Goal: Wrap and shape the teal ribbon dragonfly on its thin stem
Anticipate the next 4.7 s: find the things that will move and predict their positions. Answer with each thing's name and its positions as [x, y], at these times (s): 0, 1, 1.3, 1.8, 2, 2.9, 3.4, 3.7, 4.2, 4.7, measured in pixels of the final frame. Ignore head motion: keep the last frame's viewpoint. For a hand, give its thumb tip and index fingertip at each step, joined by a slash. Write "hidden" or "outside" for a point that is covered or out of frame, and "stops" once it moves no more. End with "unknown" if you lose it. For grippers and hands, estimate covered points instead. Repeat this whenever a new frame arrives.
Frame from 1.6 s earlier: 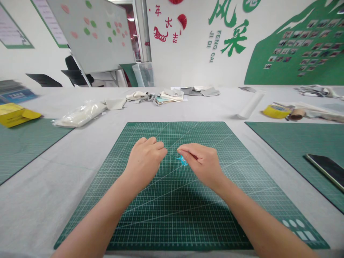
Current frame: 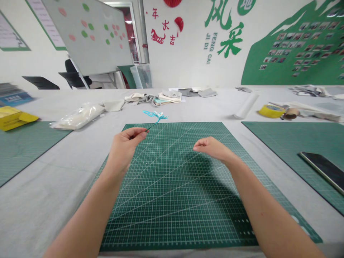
teal and white ribbon dragonfly on a thin stem: [159, 118] [167, 120] [181, 130] [185, 138] [184, 135] [185, 134] [186, 131] [184, 128] [177, 134] [168, 142]
left hand: [149, 133]/[147, 131] [159, 136]/[157, 134] [169, 142]/[169, 141] [170, 147]/[174, 146] [169, 147]/[173, 145] [174, 149]/[174, 150] [176, 152]/[177, 155] [177, 150]/[175, 151] [178, 150]/[179, 148] [177, 154]/[177, 156]
right hand: [194, 149]/[194, 152] [203, 138]/[204, 125] [168, 150]/[167, 137] [169, 150]/[169, 146] [171, 149]/[171, 146] [174, 145]/[174, 147] [178, 144]/[177, 146] [176, 144]/[175, 145] [176, 152]/[178, 155] [175, 162]/[175, 165]

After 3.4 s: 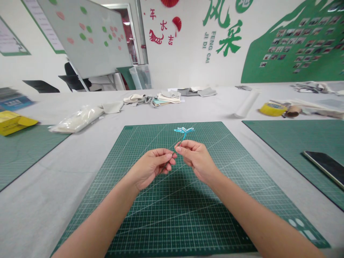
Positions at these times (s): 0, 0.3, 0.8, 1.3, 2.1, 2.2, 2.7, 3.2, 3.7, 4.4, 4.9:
teal and white ribbon dragonfly on a thin stem: [184, 133] [182, 130] [175, 136] [166, 145] [166, 146] [166, 146] [166, 144] stops
left hand: [174, 155]/[176, 157] [175, 153]/[173, 154] [176, 153]/[178, 150] [175, 157]/[175, 159] [175, 157]/[172, 160] [175, 157]/[173, 161] [177, 158]/[174, 161] [173, 153]/[176, 152] [174, 154]/[174, 153] [175, 157]/[169, 160] [173, 151]/[169, 158]
right hand: [176, 147]/[176, 149] [174, 147]/[174, 148] [174, 155]/[176, 158] [173, 165]/[173, 168] [176, 168]/[177, 170] [175, 168]/[176, 170] [174, 163]/[176, 168] stops

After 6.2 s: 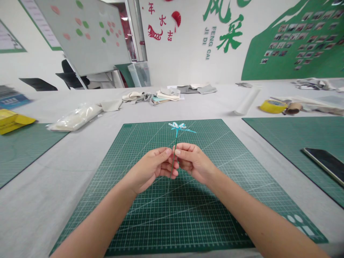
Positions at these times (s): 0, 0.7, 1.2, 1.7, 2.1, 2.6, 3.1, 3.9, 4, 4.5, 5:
teal and white ribbon dragonfly on a thin stem: [178, 129] [180, 127] [181, 128] [183, 131] [182, 135] [179, 145] [181, 163] [196, 175] [197, 172] [188, 140] [181, 135]
left hand: [173, 149]/[176, 160] [171, 151]/[169, 153] [172, 150]/[169, 152] [169, 148]/[168, 148] [167, 149]/[167, 149] [161, 151]/[166, 150] [160, 154]/[167, 156] [169, 158]/[172, 161] [168, 156]/[173, 159] [159, 144]/[163, 146] [154, 143]/[159, 143]
right hand: [174, 151]/[176, 154] [174, 147]/[175, 149] [175, 148]/[174, 150] [174, 150]/[172, 153] [175, 153]/[171, 156] [178, 150]/[173, 152] [178, 149]/[173, 152] [177, 149]/[177, 151] [175, 151]/[177, 152] [169, 154]/[171, 156] [167, 157]/[169, 160]

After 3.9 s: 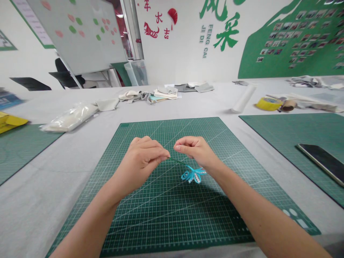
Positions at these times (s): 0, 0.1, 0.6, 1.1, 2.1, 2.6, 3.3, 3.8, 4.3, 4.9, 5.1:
teal and white ribbon dragonfly on a thin stem: [193, 173] [194, 170] [185, 138] [178, 134] [184, 159] [192, 167] [199, 162] [180, 131] [177, 132] [182, 164] [186, 170]
left hand: [166, 156]/[170, 160] [165, 155]/[170, 158] [156, 143]/[160, 145] [151, 141]/[156, 142] [162, 152]/[168, 152] [167, 157]/[172, 158] [165, 153]/[170, 155] [153, 141]/[156, 142] [151, 142]/[155, 142] [164, 154]/[166, 154] [165, 157]/[168, 160]
right hand: [174, 147]/[175, 150] [173, 149]/[174, 150] [166, 153]/[169, 155] [164, 155]/[166, 159] [180, 144]/[174, 148] [179, 141]/[178, 144] [176, 146]/[177, 148] [166, 157]/[166, 158] [167, 161]/[163, 163] [180, 150]/[176, 149] [180, 148]/[176, 149]

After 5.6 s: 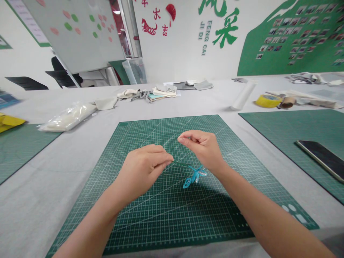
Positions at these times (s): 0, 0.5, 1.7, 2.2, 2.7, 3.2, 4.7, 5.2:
teal and white ribbon dragonfly on a thin stem: [196, 173] [201, 170] [175, 132] [181, 157] [193, 166] [201, 171] [182, 139] [190, 163]
left hand: [169, 160]/[173, 166] [169, 158]/[174, 164] [149, 139]/[153, 140] [161, 148]/[165, 148] [169, 157]/[172, 159] [170, 159]/[175, 163] [157, 144]/[161, 143] [167, 155]/[171, 156]
right hand: [179, 139]/[179, 142] [176, 142]/[176, 144] [168, 159]/[163, 162] [182, 144]/[176, 147] [184, 136]/[181, 140] [178, 140]/[179, 142] [178, 152]/[172, 154] [186, 138]/[181, 141]

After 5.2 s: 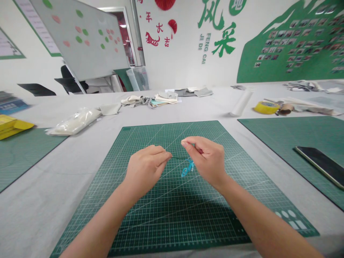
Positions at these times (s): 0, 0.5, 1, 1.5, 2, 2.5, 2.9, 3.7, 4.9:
teal and white ribbon dragonfly on a thin stem: [190, 166] [195, 173] [193, 148] [177, 133] [176, 133] [181, 143] [186, 163] [194, 174] [175, 134]
left hand: [168, 158]/[172, 159] [171, 162]/[175, 164] [163, 149]/[167, 150] [153, 142]/[156, 142] [151, 142]/[155, 142] [156, 147]/[161, 146] [164, 155]/[169, 155] [170, 161]/[175, 164] [150, 141]/[154, 142]
right hand: [186, 142]/[181, 145] [183, 141]/[182, 144] [175, 148]/[177, 149] [166, 161]/[166, 165] [170, 162]/[165, 166] [176, 157]/[170, 160] [184, 145]/[179, 147] [183, 141]/[182, 145] [166, 163]/[163, 168]

